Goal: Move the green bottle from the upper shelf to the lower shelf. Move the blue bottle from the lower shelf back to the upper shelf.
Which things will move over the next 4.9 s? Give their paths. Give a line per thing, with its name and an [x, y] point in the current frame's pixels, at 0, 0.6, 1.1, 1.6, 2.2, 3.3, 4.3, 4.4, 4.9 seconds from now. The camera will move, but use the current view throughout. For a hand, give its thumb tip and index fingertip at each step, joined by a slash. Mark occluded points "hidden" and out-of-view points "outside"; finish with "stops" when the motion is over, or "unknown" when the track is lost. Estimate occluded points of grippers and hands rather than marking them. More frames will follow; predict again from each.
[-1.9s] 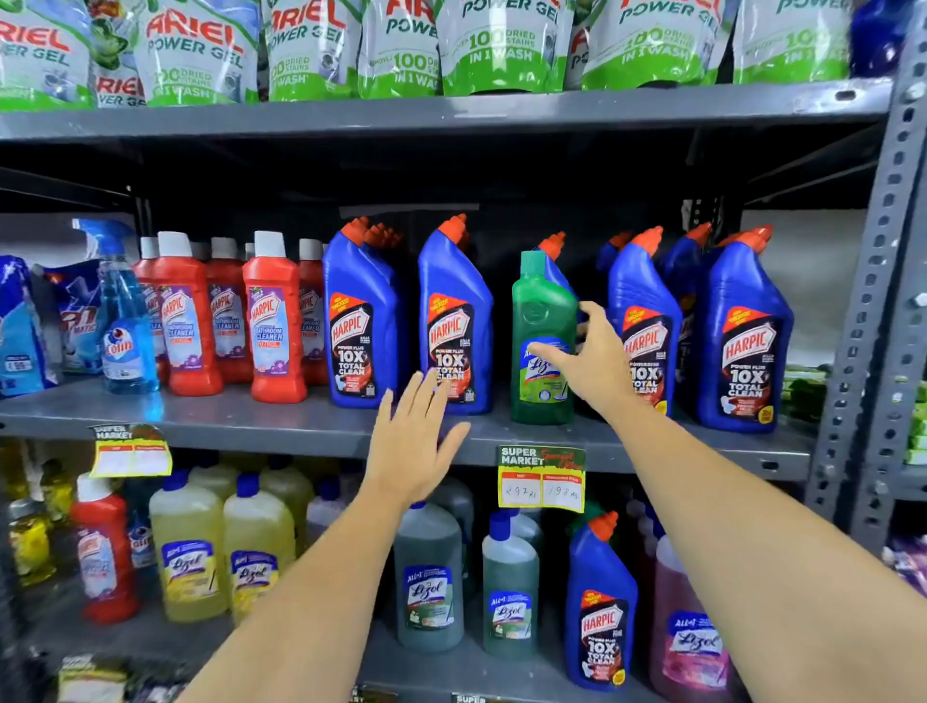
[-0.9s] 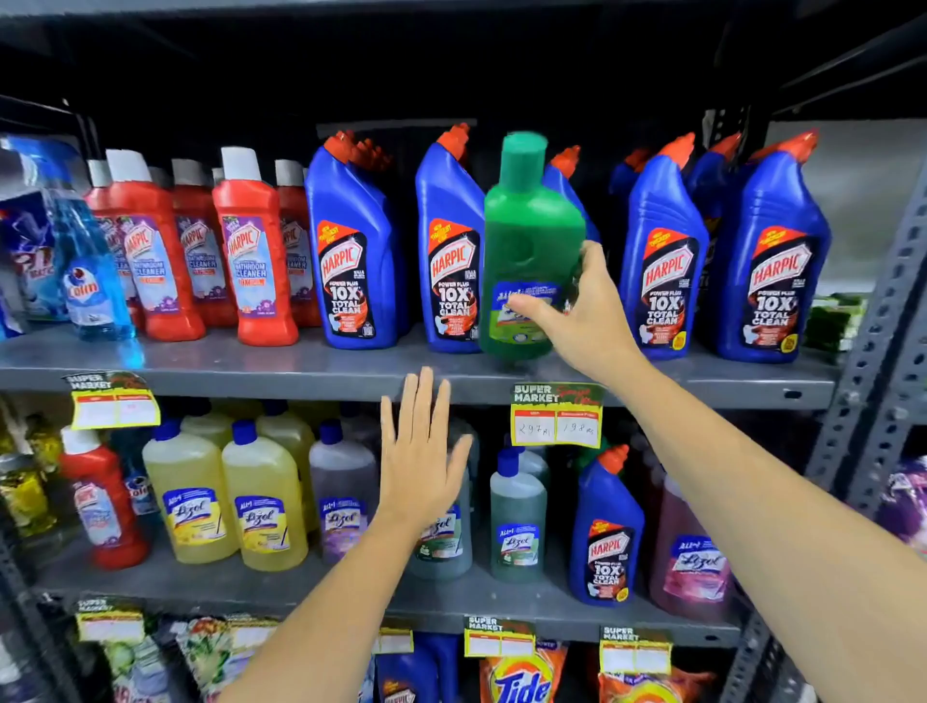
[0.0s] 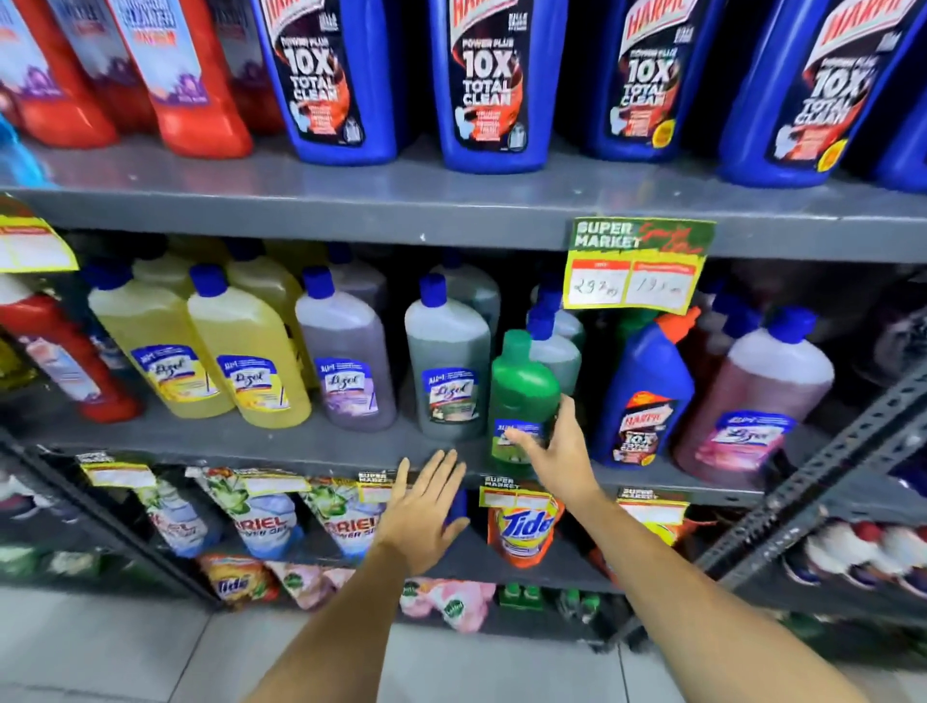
blue Harpic bottle: [646, 394] [646, 394] [646, 393] [646, 404] [857, 135] outside outside stops
left hand: [462, 521]/[450, 482] [461, 519]/[450, 477] [460, 519]/[452, 469] [459, 546]/[446, 484] [479, 262]/[479, 188] [469, 213]/[450, 186] stops
right hand: [509, 435]/[537, 400] [583, 422]/[628, 405] [591, 424]/[683, 405] [594, 442]/[677, 410] [611, 314]/[833, 182] [544, 124]/outside [592, 139]/[688, 94] stops

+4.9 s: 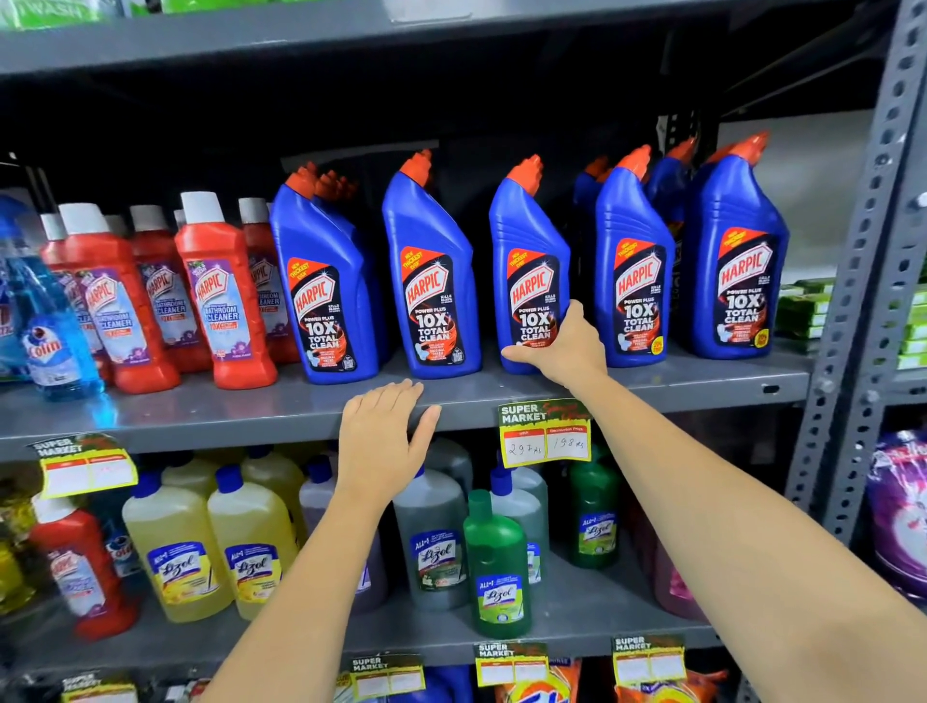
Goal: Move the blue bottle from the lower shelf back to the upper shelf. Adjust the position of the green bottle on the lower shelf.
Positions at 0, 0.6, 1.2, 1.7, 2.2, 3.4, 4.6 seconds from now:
green Lizol bottle: [495, 568] [495, 568] [495, 568] [494, 551] [525, 552] [601, 534] [595, 548]
left hand: [431, 407]/[417, 392] [429, 407]/[417, 390] [462, 542]/[453, 495] [480, 691]/[458, 617] [485, 701]/[456, 657] [486, 700]/[453, 658] [369, 603]/[359, 554]
right hand: [502, 350]/[557, 319] [505, 351]/[563, 310] [560, 444]/[565, 426] [458, 587]/[527, 553] [495, 587]/[558, 556] [571, 582]/[624, 549] [451, 550]/[461, 502]

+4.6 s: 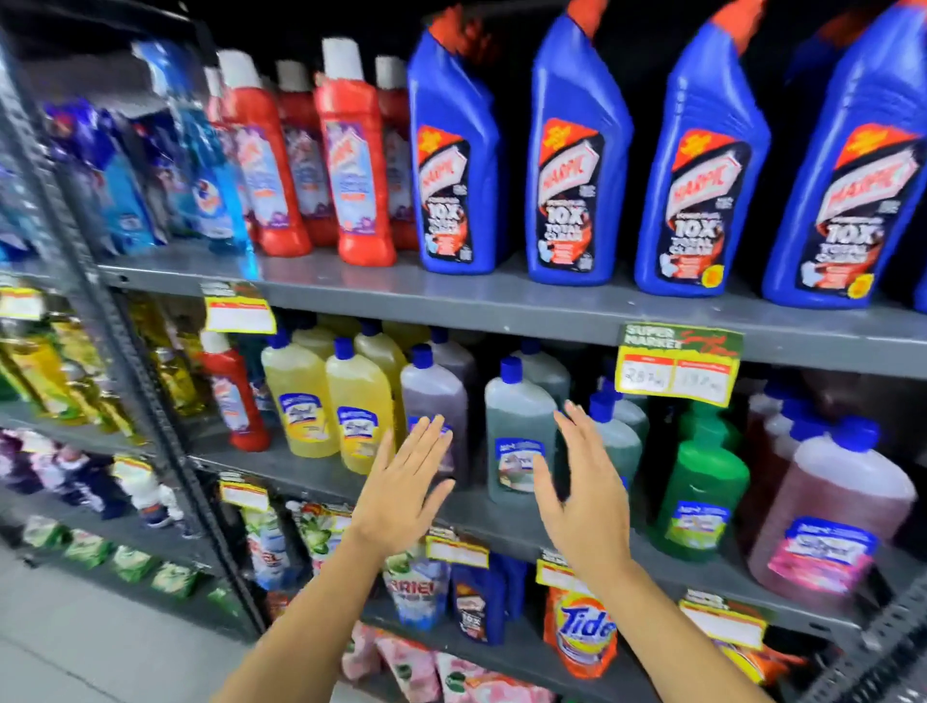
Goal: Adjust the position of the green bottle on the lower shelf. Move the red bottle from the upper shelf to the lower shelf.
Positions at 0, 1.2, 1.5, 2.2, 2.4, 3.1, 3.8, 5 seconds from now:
red Harpic bottle: [264, 164] [264, 164] [264, 164] [233, 159] [195, 156] [113, 341] [205, 392] outside
left hand: [450, 481]/[446, 437] [169, 265]/[167, 230] [175, 264]/[197, 245] [171, 263]/[185, 263] [173, 263]/[184, 264] [196, 419]/[207, 389] [212, 477]/[227, 469] [207, 475]/[224, 469]
right hand: [538, 455]/[557, 412] [233, 245]/[240, 216] [251, 197]/[273, 165] [242, 201]/[278, 168] [219, 199]/[250, 165] [184, 396]/[203, 349] [257, 434]/[295, 409] [200, 402]/[261, 376]

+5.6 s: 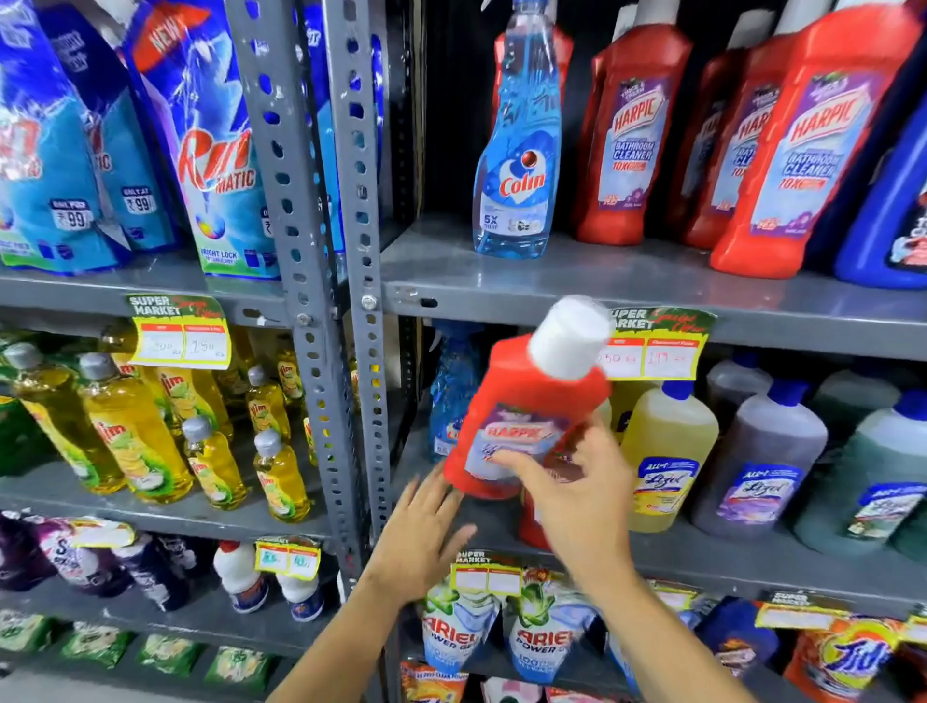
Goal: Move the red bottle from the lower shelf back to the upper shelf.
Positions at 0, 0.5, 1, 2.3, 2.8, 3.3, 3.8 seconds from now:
red Harpic bottle: [526, 409] [708, 133] [665, 151] [643, 150] [643, 150] [642, 152] [649, 138]
left hand: [475, 524]/[469, 481] [529, 306]/[502, 290] [524, 308]/[499, 292] [524, 308]/[499, 287] stops
right hand: [500, 459]/[537, 417] [668, 198]/[730, 135] [617, 204]/[710, 154] [581, 235]/[684, 157] [580, 235]/[685, 157] [583, 235]/[686, 159] [527, 138]/[576, 81]

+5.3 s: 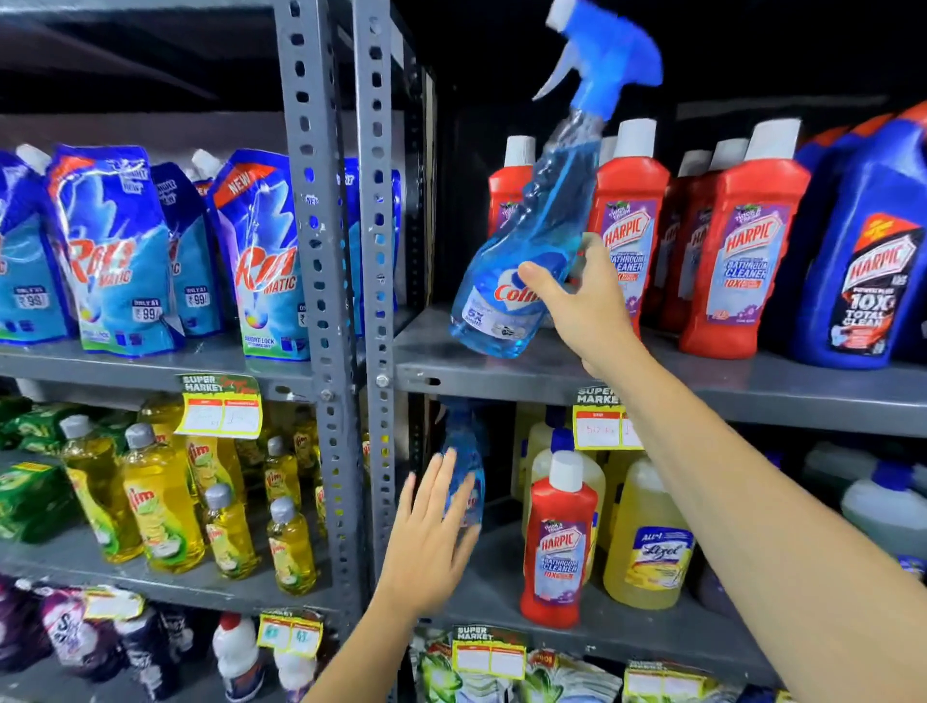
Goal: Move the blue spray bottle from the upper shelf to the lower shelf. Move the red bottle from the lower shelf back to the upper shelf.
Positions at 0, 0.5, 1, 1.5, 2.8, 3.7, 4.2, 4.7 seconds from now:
red Harpic bottle: [558, 545] [558, 545] [558, 545] [558, 545] [557, 538] [605, 207] [530, 244] [521, 243]
blue Colin spray bottle: [539, 217] [491, 434] [457, 482] [455, 499] [446, 507] stops
left hand: [477, 522]/[471, 474] [467, 656]/[456, 594] [466, 654]/[452, 593] [463, 657]/[448, 630] [463, 658]/[449, 612] [493, 372]/[483, 338] [493, 369]/[479, 363] [494, 368]/[481, 361]
right hand: [521, 266]/[548, 246] [487, 489]/[506, 446] [461, 520]/[481, 488] [459, 535]/[478, 508] [531, 571]/[584, 531] [553, 291]/[583, 248] [502, 296]/[544, 268] [506, 332]/[538, 292]

